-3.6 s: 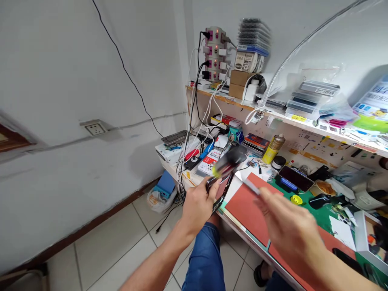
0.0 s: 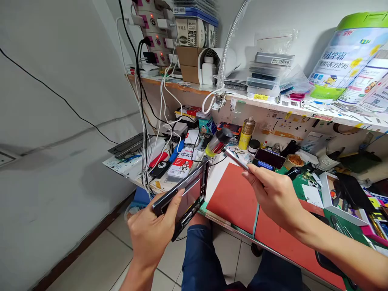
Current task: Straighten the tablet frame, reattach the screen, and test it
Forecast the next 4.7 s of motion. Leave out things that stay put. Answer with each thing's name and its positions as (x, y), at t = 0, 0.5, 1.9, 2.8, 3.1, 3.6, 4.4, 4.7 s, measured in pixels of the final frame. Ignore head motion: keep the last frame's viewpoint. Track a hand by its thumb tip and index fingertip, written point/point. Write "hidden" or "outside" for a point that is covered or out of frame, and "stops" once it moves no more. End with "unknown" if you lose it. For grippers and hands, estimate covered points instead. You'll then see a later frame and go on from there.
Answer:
black tablet frame with exposed battery: (186, 199) (180, 207) (249, 251) (248, 255) (248, 259) (250, 267) (243, 274) (213, 228)
small mallet with yellow and black head: (244, 166) (266, 186) (282, 229) stops
left hand: (178, 192)/(173, 195) (169, 195)/(161, 200) (250, 234)/(264, 229) (252, 262)/(267, 254) (231, 251)/(258, 251) (222, 255)/(241, 249) (221, 254)/(226, 253) (165, 223)/(167, 223)
right hand: (247, 175)/(243, 178) (265, 193)/(266, 202) (262, 254)/(248, 249) (258, 258)/(245, 259) (264, 264)/(254, 261) (270, 274)/(259, 262) (262, 273)/(250, 263) (317, 248)/(309, 234)

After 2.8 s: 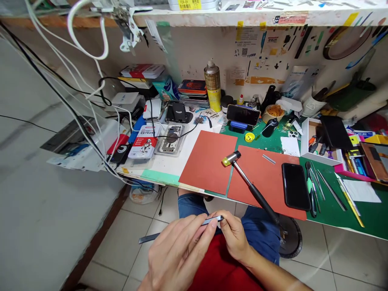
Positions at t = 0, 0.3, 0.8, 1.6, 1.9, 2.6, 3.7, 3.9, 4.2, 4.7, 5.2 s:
black tablet frame with exposed battery: (205, 222) (202, 227) (202, 235) (192, 244) (153, 212) (164, 153) (164, 158) (166, 146) (162, 159) (162, 157) (163, 149)
small mallet with yellow and black head: (251, 187) (251, 187) (251, 187) (251, 187) (251, 187) (248, 186) (160, 179) (157, 182) (149, 178) (147, 178) (142, 187)
left hand: (200, 233)/(214, 224) (180, 227)/(200, 225) (175, 229)/(182, 226) (169, 232)/(180, 226) (69, 228)/(88, 222) (141, 171)/(145, 167) (160, 172)/(164, 162) (162, 172)/(164, 162) (160, 172)/(164, 161) (156, 171)/(163, 160) (156, 172)/(164, 159)
right hand: (221, 220)/(210, 222) (225, 224)/(214, 224) (225, 234)/(213, 227) (209, 241)/(200, 233) (265, 210)/(260, 196) (246, 187)/(251, 191) (176, 181)/(172, 172) (175, 182)/(173, 172) (174, 180)/(168, 172) (177, 180)/(173, 171) (179, 182)/(175, 174)

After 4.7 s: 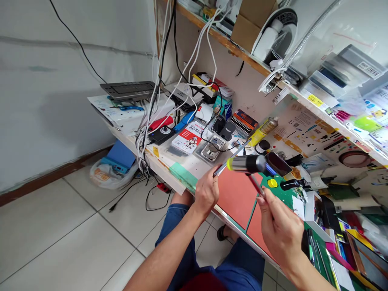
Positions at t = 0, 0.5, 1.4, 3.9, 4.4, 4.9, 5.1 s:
black tablet frame with exposed battery: (223, 166) (229, 160) (224, 159) (266, 276) (263, 277) (235, 263) (231, 265)
small mallet with yellow and black head: (261, 192) (249, 196) (279, 218) (280, 239) stops
left hand: (215, 176)/(218, 167) (215, 177)/(219, 167) (209, 167)/(210, 163) (226, 216)/(237, 213) (226, 219)/(235, 215) (226, 225)/(239, 215) (232, 241)/(243, 226)
right hand: (259, 200)/(254, 190) (253, 202)/(250, 192) (279, 223)/(273, 230) unknown

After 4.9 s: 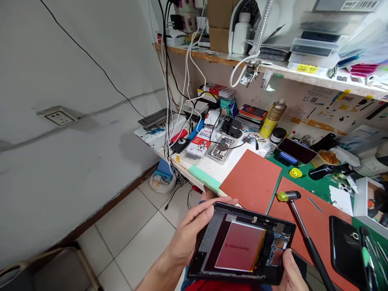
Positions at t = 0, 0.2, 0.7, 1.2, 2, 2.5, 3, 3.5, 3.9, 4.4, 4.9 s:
black tablet frame with exposed battery: (242, 246) (239, 247) (236, 255) (215, 194) (217, 161) (197, 164) (228, 176) (232, 178) (231, 176) (232, 177) (226, 176)
small mallet with yellow and black head: (304, 232) (304, 232) (304, 232) (303, 226) (319, 199) (307, 194) (336, 198) (335, 180) (321, 174) (313, 172) (331, 166)
left hand: (215, 206)/(229, 200) (218, 218)/(233, 208) (225, 227)/(239, 214) (210, 184)/(213, 174) (225, 145)/(222, 149) (213, 137)/(205, 143) (247, 156)/(238, 156) (246, 157)/(240, 159) (243, 155)/(239, 159) (244, 156)/(240, 159) (238, 152)/(231, 155)
right hand: (283, 248)/(275, 237) (277, 243)/(267, 236) (274, 241)/(262, 240) (293, 236)/(294, 231) (318, 208)/(315, 205) (305, 201)/(301, 202) (339, 207)/(332, 203) (347, 192)/(339, 197) (329, 186)/(320, 182) (327, 179)/(319, 179) (337, 174)/(331, 171)

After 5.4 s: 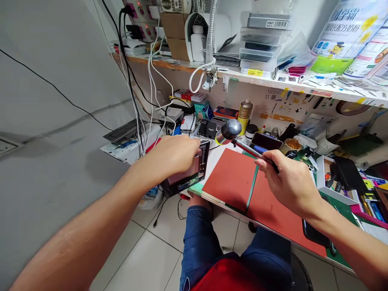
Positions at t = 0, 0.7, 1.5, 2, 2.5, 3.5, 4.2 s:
black tablet frame with exposed battery: (187, 172) (182, 172) (180, 172) hidden hidden (227, 233) (241, 238)
small mallet with yellow and black head: (262, 158) (238, 142) (231, 148) (234, 144) (234, 148) (276, 210) (276, 210)
left hand: (194, 153)/(191, 155) (183, 152)/(188, 155) (187, 152)/(187, 157) unknown
right hand: (258, 159)/(261, 164) (238, 147)/(236, 152) (232, 148)/(232, 157) (234, 148)/(235, 157) (236, 150)/(239, 161) (275, 223)/(261, 220) (290, 229)/(279, 226)

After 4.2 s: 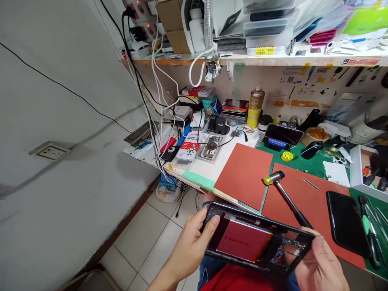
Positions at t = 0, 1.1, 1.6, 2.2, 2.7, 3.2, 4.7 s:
black tablet frame with exposed battery: (255, 241) (242, 235) (244, 239) (245, 248) (242, 230) (235, 251) (241, 241)
left hand: (218, 215)/(223, 221) (206, 205)/(202, 206) (207, 201)/(204, 207) (206, 206)/(205, 209) (193, 211)/(195, 204) (209, 217)/(220, 219) (215, 204)/(216, 205)
right hand: (314, 235)/(300, 229) (310, 238)/(288, 229) (301, 235)/(276, 224) (293, 231)/(270, 218) (277, 251)/(263, 232) (258, 283)/(245, 255) (254, 240)/(248, 233)

